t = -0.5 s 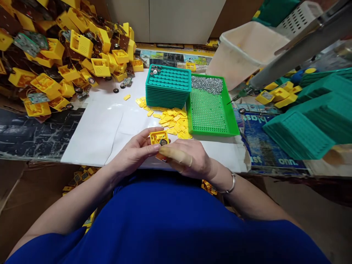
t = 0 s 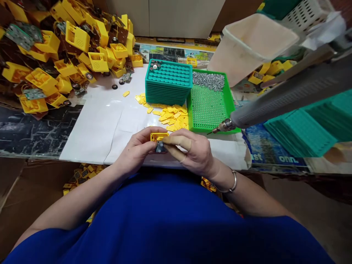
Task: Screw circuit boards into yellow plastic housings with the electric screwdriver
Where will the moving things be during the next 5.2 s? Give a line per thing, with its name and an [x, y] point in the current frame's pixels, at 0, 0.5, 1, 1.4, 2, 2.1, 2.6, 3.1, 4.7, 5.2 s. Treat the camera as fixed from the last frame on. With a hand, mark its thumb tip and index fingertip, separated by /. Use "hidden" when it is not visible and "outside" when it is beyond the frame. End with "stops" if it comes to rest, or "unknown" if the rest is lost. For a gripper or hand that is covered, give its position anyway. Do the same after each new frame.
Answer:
yellow plastic housing: [159, 137] [160, 142] [160, 141] [165, 140] [178, 142] [179, 142] [178, 142] [178, 141] [170, 139] [154, 134]
small green circuit board: [159, 147] [161, 142] [160, 140] [165, 140] [179, 142] [179, 142] [179, 142] [179, 141] [171, 139] hidden
grey electric screwdriver: [286, 99] [286, 99] [286, 99] [286, 99] [337, 37] [339, 38] [300, 45] [297, 43] outside outside
left hand: [162, 143]/[165, 132] [158, 141]/[168, 131] [164, 142]/[168, 134] [166, 140]/[169, 131] [179, 140]/[182, 134] [181, 140]/[182, 134] [180, 139]/[182, 134] [180, 140]/[182, 134] [176, 137]/[174, 130] [157, 131]/[160, 125]
right hand: [167, 146]/[163, 144] [164, 138]/[160, 137] [161, 139]/[162, 139] [319, 70]/outside [269, 85]/[261, 62] [266, 76]/[254, 68] [227, 76]/[221, 82] [221, 79]/[215, 87] [287, 77]/[264, 58] [164, 67]/[153, 70]

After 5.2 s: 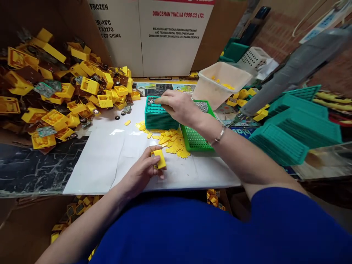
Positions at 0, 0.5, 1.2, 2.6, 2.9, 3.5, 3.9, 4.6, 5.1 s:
yellow plastic housing: [159, 159] [151, 158] [144, 156] [142, 157] [144, 154] [137, 159] [119, 164] [158, 166] [167, 162]
small yellow battery cover: hidden hidden hidden hidden hidden [152, 155] [155, 153] [166, 164] [167, 161]
left hand: [162, 156]/[162, 149] [150, 155]/[155, 149] [151, 161]/[143, 147] [146, 162]/[139, 147] [152, 162]/[142, 145] [139, 158]/[139, 151] [121, 160]/[122, 155] [162, 160]/[163, 157] [172, 164]/[174, 155]
right hand: [162, 104]/[152, 106] [154, 102]/[150, 103] [145, 139]/[144, 139] [143, 125]/[144, 127] [146, 154]/[146, 156] [144, 148]/[150, 146] [154, 156]/[159, 156] [170, 168]/[165, 167] [169, 162]/[167, 156]

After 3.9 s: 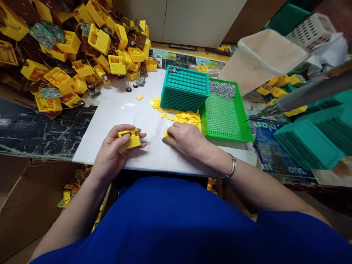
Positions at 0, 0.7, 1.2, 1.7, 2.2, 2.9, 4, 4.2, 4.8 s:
yellow plastic housing: [130, 139] [173, 147] [182, 144] [191, 146] [196, 144] [195, 143] [194, 143] [193, 143] [192, 147]
grey electric screwdriver: [311, 92] [311, 92] [311, 92] [323, 79] [334, 68] [331, 74] [348, 94] [330, 94] hidden
small yellow battery cover: [166, 133] [181, 146] [182, 144] [191, 142] [196, 140] [194, 139] [194, 138] [194, 138] [191, 141]
left hand: [133, 135]/[133, 130] [179, 142]/[179, 138] [188, 147]/[191, 138] [192, 144]/[196, 139] [211, 141]/[202, 141] [207, 139]/[201, 139] [202, 137]/[197, 136] [201, 138]/[198, 136] [201, 143]/[195, 140]
right hand: [165, 137]/[169, 137] [187, 151]/[180, 149] [185, 145]/[183, 138] unknown

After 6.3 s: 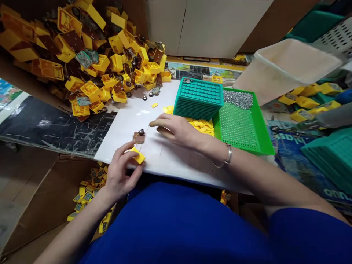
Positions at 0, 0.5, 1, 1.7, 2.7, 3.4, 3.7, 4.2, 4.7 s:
yellow plastic housing: [136, 155] [132, 158] [140, 156] [180, 155] [177, 157] [198, 153] [198, 150] [194, 151] [198, 146]
small circuit board with wired speaker: [139, 137] [136, 140] [143, 137] [187, 144] [187, 144] hidden hidden hidden hidden
left hand: [140, 163]/[140, 155] [134, 162]/[132, 151] [136, 157]/[140, 151] [165, 158]/[175, 153] [175, 162]/[178, 150] [203, 167]/[199, 148] [206, 158]/[198, 143] [203, 157]/[196, 145] [203, 151]/[200, 140]
right hand: [157, 129]/[148, 128] [143, 138]/[138, 136] [146, 131]/[144, 129] [193, 158]/[188, 154] [198, 156]/[194, 156] [201, 157]/[195, 155] [205, 155]/[197, 154] [211, 157]/[201, 151] [202, 163]/[198, 157]

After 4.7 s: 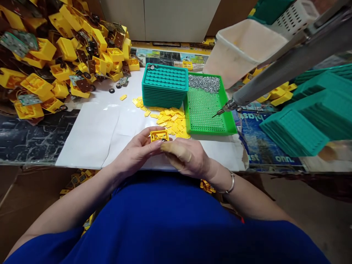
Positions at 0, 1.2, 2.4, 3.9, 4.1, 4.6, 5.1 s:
grey electric screwdriver: [289, 67] [289, 67] [289, 67] [312, 44] [295, 51] [297, 59] [317, 64]
yellow plastic housing: [159, 137] [155, 139] [163, 149] [184, 144] stops
small circuit board with wired speaker: hidden [156, 157] [163, 149] [182, 144] stops
left hand: [165, 142]/[165, 131] [161, 141]/[160, 130] [161, 149]/[170, 139] [182, 144]/[185, 137] stops
right hand: [168, 154]/[160, 149] [165, 162]/[158, 162] [162, 143]/[157, 141] [266, 73]/[270, 59] [243, 78]/[238, 81] [228, 85]/[216, 97] [277, 67]/[235, 97]

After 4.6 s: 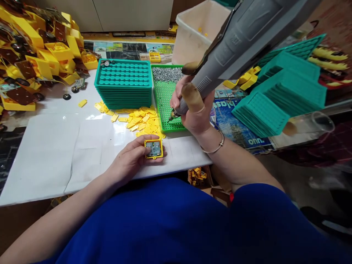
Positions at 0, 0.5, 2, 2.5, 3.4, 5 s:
grey electric screwdriver: [242, 45] [256, 51] [293, 9] stops
yellow plastic housing: [154, 149] [154, 148] [120, 147] [113, 153] [109, 157] hidden
left hand: [153, 149]/[158, 140] [153, 149]/[157, 138] [126, 146]/[127, 138] [108, 151]/[118, 135] [108, 154]/[116, 143] unknown
right hand: [181, 82]/[177, 94] [215, 59]/[188, 96] unknown

